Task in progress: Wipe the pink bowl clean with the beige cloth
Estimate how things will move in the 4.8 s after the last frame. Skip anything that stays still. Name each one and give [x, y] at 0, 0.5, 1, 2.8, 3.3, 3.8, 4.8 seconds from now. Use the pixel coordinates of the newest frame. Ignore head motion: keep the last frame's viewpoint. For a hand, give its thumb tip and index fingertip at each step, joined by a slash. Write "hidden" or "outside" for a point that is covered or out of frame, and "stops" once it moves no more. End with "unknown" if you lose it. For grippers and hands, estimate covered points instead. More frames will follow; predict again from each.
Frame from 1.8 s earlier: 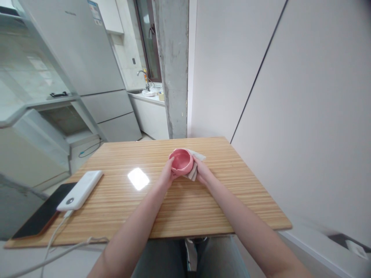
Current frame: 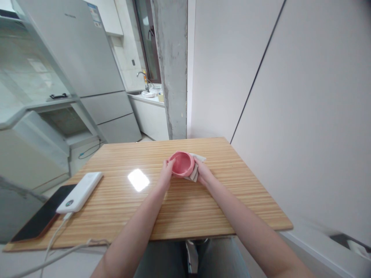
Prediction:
pink bowl: [182, 164] [182, 165] [185, 168] [181, 165] [178, 161] [176, 158] hidden
beige cloth: [195, 168] [196, 169] [198, 166] [118, 199] [125, 191] [176, 198] [176, 198]
right hand: [192, 156]/[188, 156] [192, 155]/[188, 156] [193, 157]/[189, 158] [133, 200]/[133, 197] [143, 185]/[139, 178] [183, 158]/[184, 152] unknown

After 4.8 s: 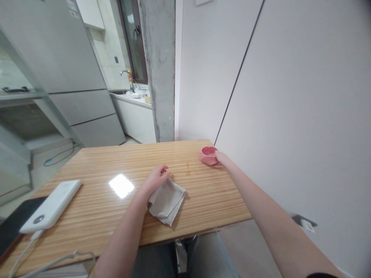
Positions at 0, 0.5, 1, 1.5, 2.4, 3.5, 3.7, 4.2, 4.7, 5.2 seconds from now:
beige cloth: [168, 202] [166, 200] [171, 188] [177, 187] [173, 179] [173, 173] [172, 172] [173, 173] [171, 173] [167, 176]
left hand: [170, 173]/[170, 170] [165, 177]/[161, 178] [169, 166]/[168, 168] [183, 176]/[179, 176] [146, 166]/[145, 164] [148, 177]/[146, 181] [147, 177]/[145, 182] [167, 169]/[168, 164] [148, 170]/[142, 171] [143, 169]/[143, 169]

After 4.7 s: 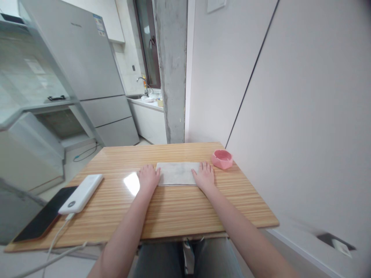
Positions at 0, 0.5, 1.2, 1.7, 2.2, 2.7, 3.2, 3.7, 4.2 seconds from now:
pink bowl: [222, 159] [222, 159] [222, 159] [222, 159] [222, 159] [222, 159] [222, 159] [222, 157] [189, 157]
beige cloth: [180, 173] [176, 174] [183, 176] [188, 177] [239, 190] stops
left hand: [159, 169]/[153, 169] [154, 167]/[154, 168] [198, 189]/[200, 186] [171, 165]/[174, 172] [181, 169]/[181, 177] [180, 179]/[184, 178] [180, 180]/[183, 179] [184, 178]/[184, 181] [183, 173]/[187, 165]
right hand: [193, 170]/[201, 162] [193, 182]/[193, 172] [200, 174]/[196, 171] [174, 179]/[177, 168] [233, 192]/[227, 180] [180, 178]/[172, 172] [179, 179]/[172, 173] [217, 161]/[218, 155] [190, 169]/[189, 170]

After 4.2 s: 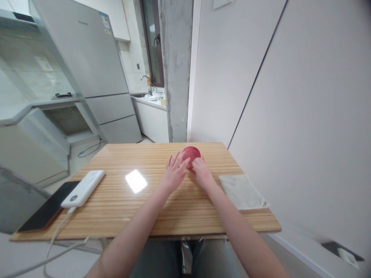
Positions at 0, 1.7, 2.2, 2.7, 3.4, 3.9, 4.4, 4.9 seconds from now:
pink bowl: [191, 157] [123, 164] [123, 164] [123, 164] [123, 164] [123, 164] [124, 161] [182, 169]
beige cloth: [242, 192] hidden [102, 201] stops
left hand: [184, 172]/[188, 165] [127, 175]/[130, 172] [128, 190]/[124, 182] [162, 180]/[163, 175] [185, 176]/[189, 171] [165, 164]/[166, 159] [134, 165]/[130, 165] [185, 177]/[183, 178]

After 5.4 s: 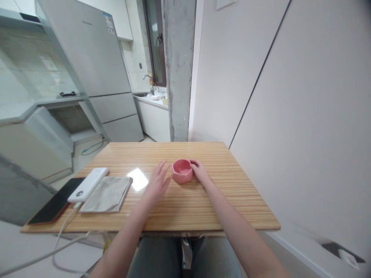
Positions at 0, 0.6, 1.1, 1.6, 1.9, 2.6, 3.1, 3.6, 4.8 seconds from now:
pink bowl: [182, 171] [182, 171] [182, 161] [180, 167] [179, 165] [175, 158] [173, 158] [175, 158] [174, 155]
beige cloth: [108, 194] [126, 195] [187, 179] [183, 168] [183, 170] [181, 165] [180, 165] [183, 163] [183, 163]
left hand: [167, 178]/[169, 166] [115, 193]/[112, 182] [179, 173]/[179, 163] [175, 166]/[177, 166] [175, 165]/[176, 165] [173, 160]/[172, 155] [171, 160]/[170, 155] [177, 162]/[172, 154] [175, 159]/[170, 152]
right hand: [190, 164]/[188, 162] [191, 161]/[188, 161] [188, 180]/[185, 173] [180, 178]/[178, 177] [181, 180]/[179, 175] [180, 170]/[179, 171] stops

